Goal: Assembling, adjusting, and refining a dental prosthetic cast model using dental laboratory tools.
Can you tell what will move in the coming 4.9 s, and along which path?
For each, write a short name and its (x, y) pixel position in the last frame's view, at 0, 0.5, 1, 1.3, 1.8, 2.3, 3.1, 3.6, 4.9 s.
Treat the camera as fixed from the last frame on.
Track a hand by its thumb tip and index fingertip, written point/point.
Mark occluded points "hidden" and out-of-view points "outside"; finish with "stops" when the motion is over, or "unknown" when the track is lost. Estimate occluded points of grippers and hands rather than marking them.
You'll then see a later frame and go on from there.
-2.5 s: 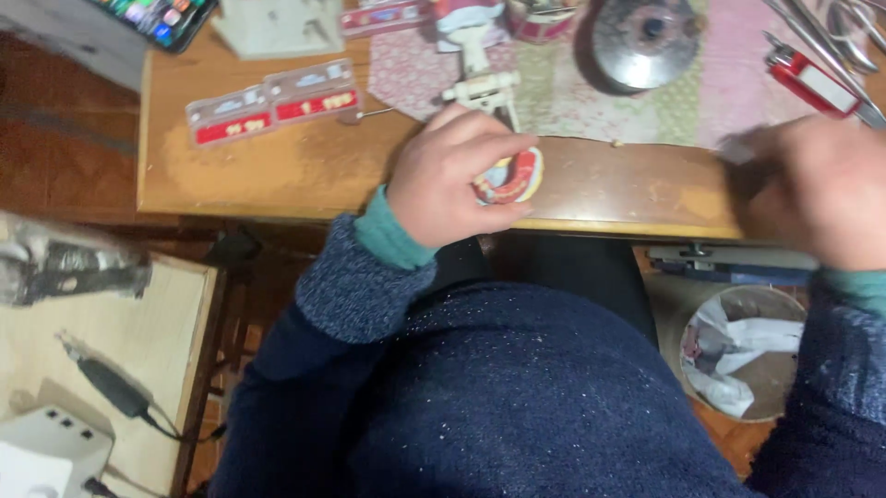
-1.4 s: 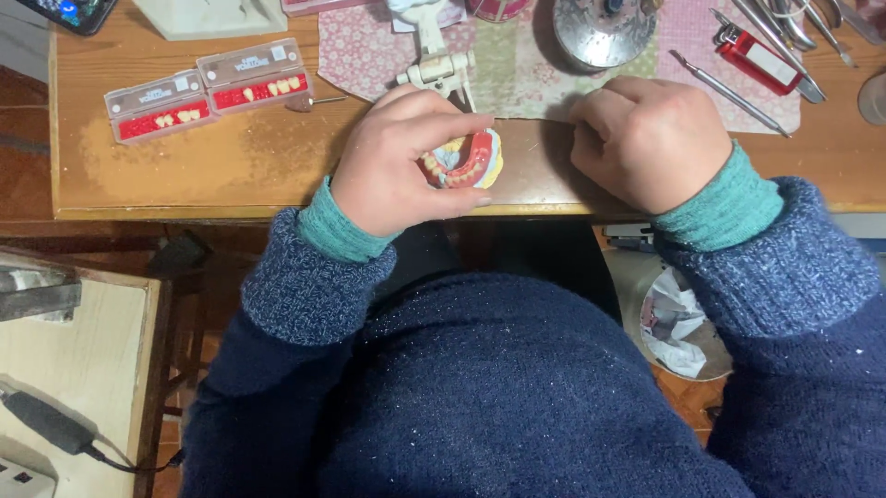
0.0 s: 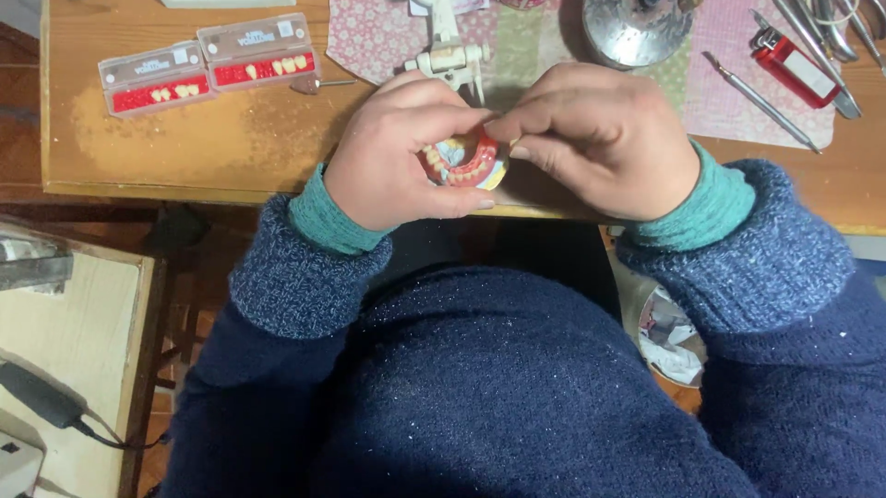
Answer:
white hinged articulator with upper and lower denture casts: (451, 69) (452, 66) (451, 69) (451, 68) (452, 67) (451, 66) (455, 65) (452, 67) (471, 112)
small ivory artificial tooth: (514, 141) (506, 148) (499, 154) (500, 154) hidden hidden hidden hidden hidden
left hand: (483, 199)/(487, 119) (483, 196)/(489, 117) (488, 196)/(482, 130) (486, 197)/(491, 115) (476, 194)/(485, 117) (478, 193)/(486, 125) (482, 193)/(485, 122) (487, 195)/(485, 124) (516, 161)/(458, 78)
right hand: (516, 149)/(506, 129) (497, 172)/(477, 148) (508, 163)/(501, 126) (499, 174)/(501, 143) (508, 165)/(507, 153) (503, 165)/(503, 155) (505, 160)/(505, 143) (508, 162)/(503, 139) (508, 155)/(522, 114)

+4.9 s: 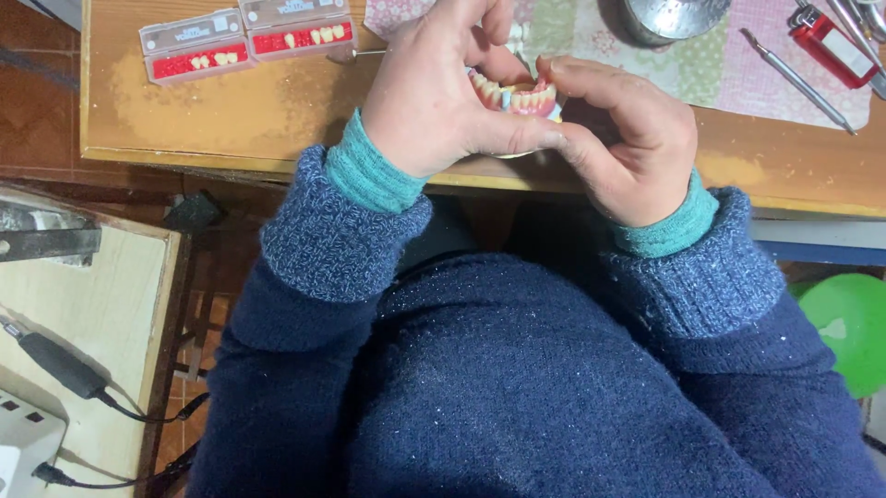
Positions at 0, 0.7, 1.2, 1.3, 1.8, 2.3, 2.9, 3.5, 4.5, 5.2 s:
white hinged articulator with upper and lower denture casts: (509, 80) (509, 78) (509, 74) (511, 74) (493, 60) (507, 67) (517, 79) (533, 83) stops
left hand: (557, 136)/(498, 41) (548, 137)/(490, 48) (545, 146)/(485, 39) (547, 151)/(485, 35) unknown
right hand: (545, 129)/(564, 84) (541, 130)/(559, 84) (531, 150)/(588, 17) (526, 160)/(587, 47) (522, 171)/(587, 78) (523, 179)/(583, 75) (535, 196)/(575, 55) (549, 56)/(589, 23) (559, 39)/(589, 22) (586, 26)/(603, 11)

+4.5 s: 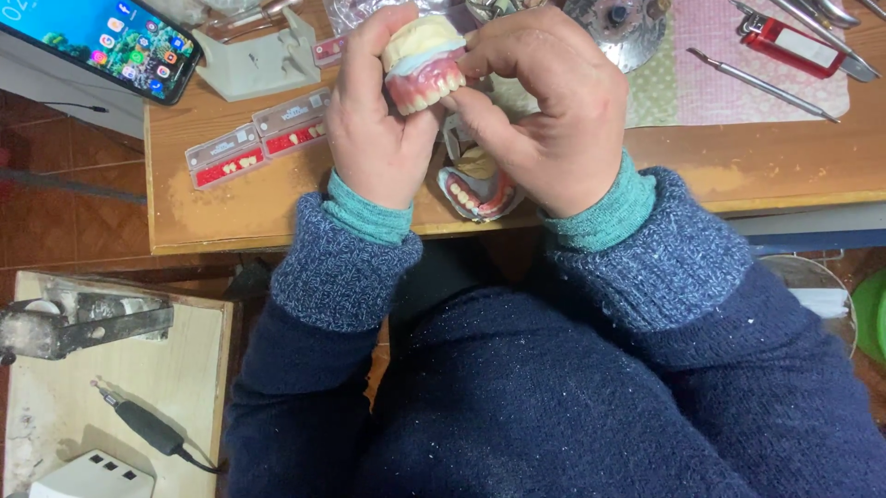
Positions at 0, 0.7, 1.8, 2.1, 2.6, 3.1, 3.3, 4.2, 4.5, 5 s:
white hinged articulator with upper and lower denture casts: (457, 127) (461, 121) (401, 106) stops
small ivory artificial tooth: hidden (487, 62) (572, 125) hidden hidden hidden hidden hidden hidden hidden
left hand: (439, 78)/(401, 24) (422, 63)/(387, 11) (559, 124)/(582, 93) (549, 114)/(558, 100) (553, 4)/outside outside outside (307, 105)/(298, 101) outside (373, 36)/(396, 22)
right hand: (463, 91)/(478, 75) (492, 74)/(501, 61) (578, 122)/(569, 119) (580, 119)/(562, 114) (600, 102)/(589, 99) (605, 102)/(597, 96) (611, 97)/(605, 89) (624, 84)/(621, 87) (615, 92)/(614, 88) (583, 103)/(594, 88)

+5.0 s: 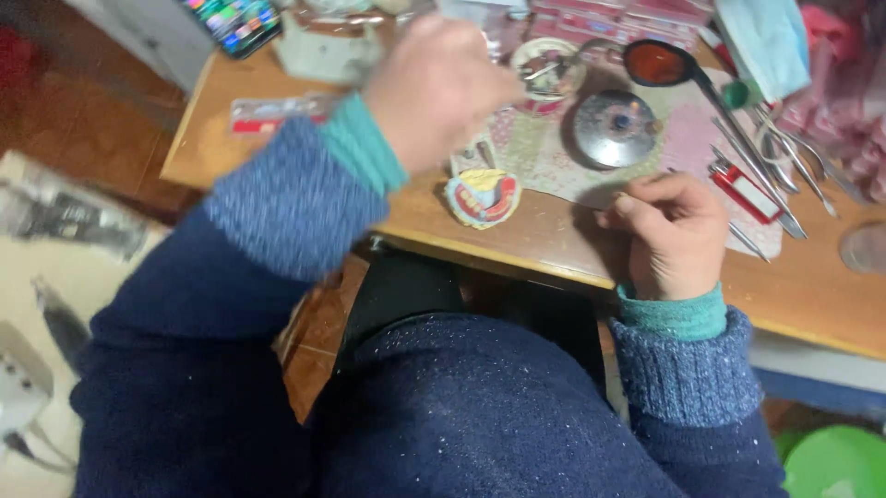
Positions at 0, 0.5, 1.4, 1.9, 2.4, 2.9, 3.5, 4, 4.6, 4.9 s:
small ivory artificial tooth: hidden hidden hidden hidden (102, 375) (137, 380) (148, 372) (157, 369) (162, 371) (166, 370)
black rotary handpiece with pink grinding tip: (64, 328) (64, 328) (93, 311) (124, 285) (91, 376) (145, 365) (156, 358) (170, 353) stops
left hand: (485, 101)/(507, 98) (379, 328)/(378, 304) (96, 370)/(98, 365) (73, 384)/(71, 364) (112, 378)/(94, 374) (150, 382)/(129, 370) (159, 369)/(139, 365) (166, 367)/(143, 364) (171, 369)/(151, 370) (176, 368)/(156, 365)
right hand: (621, 206)/(634, 199) (406, 298)/(409, 281) (126, 343)/(95, 282) (147, 287)/(149, 288) (151, 375)/(133, 361) (160, 401)/(207, 354) (172, 390)/(225, 345) (183, 384)/(227, 339) stops

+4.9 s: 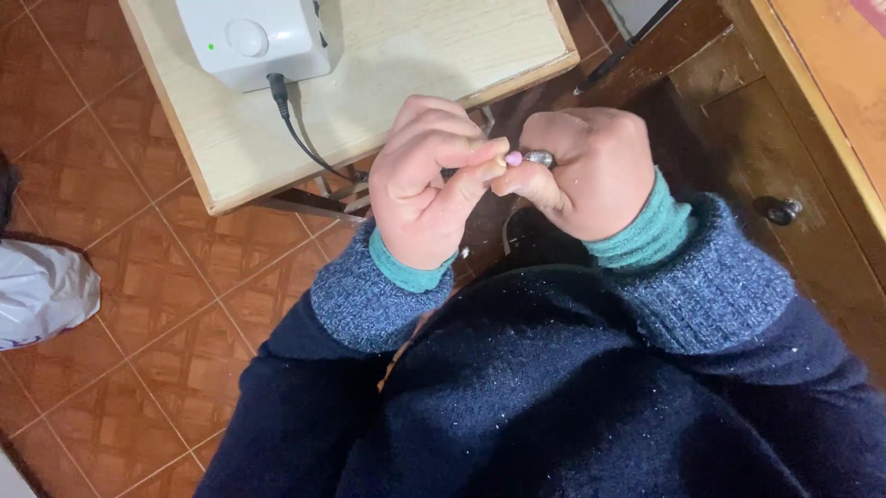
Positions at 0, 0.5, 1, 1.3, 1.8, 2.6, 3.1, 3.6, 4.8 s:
black rotary handpiece with pink grinding tip: (543, 159) (539, 163) (548, 157) (556, 153) (558, 156) (620, 170) (600, 168) (581, 151) outside
left hand: (508, 166)/(499, 148) (505, 160)/(497, 147) (504, 156)/(497, 142) (508, 155)/(499, 144) (511, 159)/(502, 144) (521, 164)/(514, 143) (524, 173)/(512, 152) (334, 55)/(336, 56) (618, 147)/(624, 138)
right hand: (484, 183)/(541, 162) (488, 181)/(533, 176) (488, 183)/(545, 162) (490, 180)/(552, 152) (488, 186)/(557, 151) (520, 166)/(523, 154) (520, 163)/(531, 161) (521, 137)/(548, 117) (748, 174)/outside

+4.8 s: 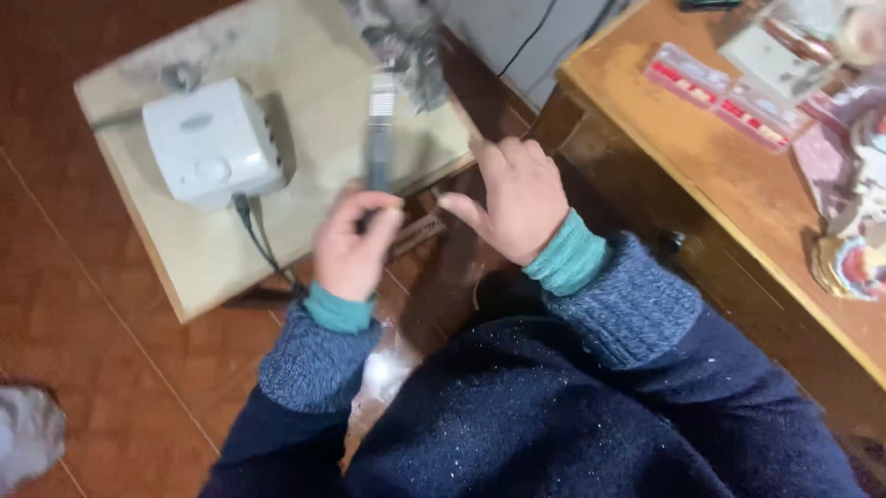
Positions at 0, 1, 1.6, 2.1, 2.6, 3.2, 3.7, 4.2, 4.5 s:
white hinged articulator with upper and lower denture casts: (851, 208) (851, 208) (697, 88) (685, 96) (701, 104) (707, 200) stops
black rotary handpiece with pink grinding tip: (377, 159) (396, 196) (396, 196) hidden hidden hidden hidden hidden hidden
left hand: (394, 217)/(393, 211) (675, 265)/(676, 264) (703, 15)/outside (690, 9)/(648, 2) outside (850, 146)/(880, 133) (837, 162)/(878, 146) (833, 167)/(881, 150) (841, 166)/outside
right hand: (456, 204)/(469, 138) (716, 281)/(726, 262) outside outside outside outside outside outside outside

